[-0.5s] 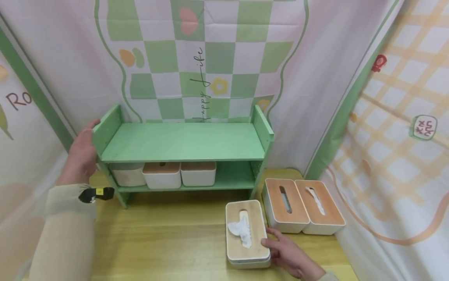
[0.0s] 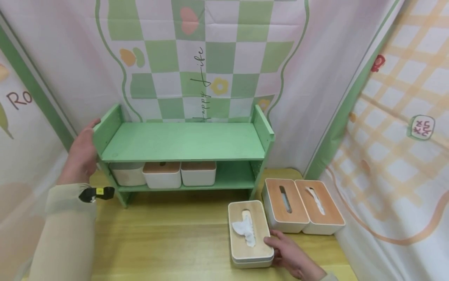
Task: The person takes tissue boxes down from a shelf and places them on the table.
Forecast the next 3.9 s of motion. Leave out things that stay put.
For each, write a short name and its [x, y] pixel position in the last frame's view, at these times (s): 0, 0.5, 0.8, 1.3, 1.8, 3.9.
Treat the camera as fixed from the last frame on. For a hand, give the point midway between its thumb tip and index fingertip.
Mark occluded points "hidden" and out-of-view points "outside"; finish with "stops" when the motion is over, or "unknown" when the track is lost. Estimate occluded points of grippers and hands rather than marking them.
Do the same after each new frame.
white tissue box with pale wooden lid: [250, 233] [250, 232] [250, 232] [251, 229] [253, 224] [256, 223]
right hand: [276, 236] [269, 237] [261, 253] [260, 249] [262, 241] [279, 163]

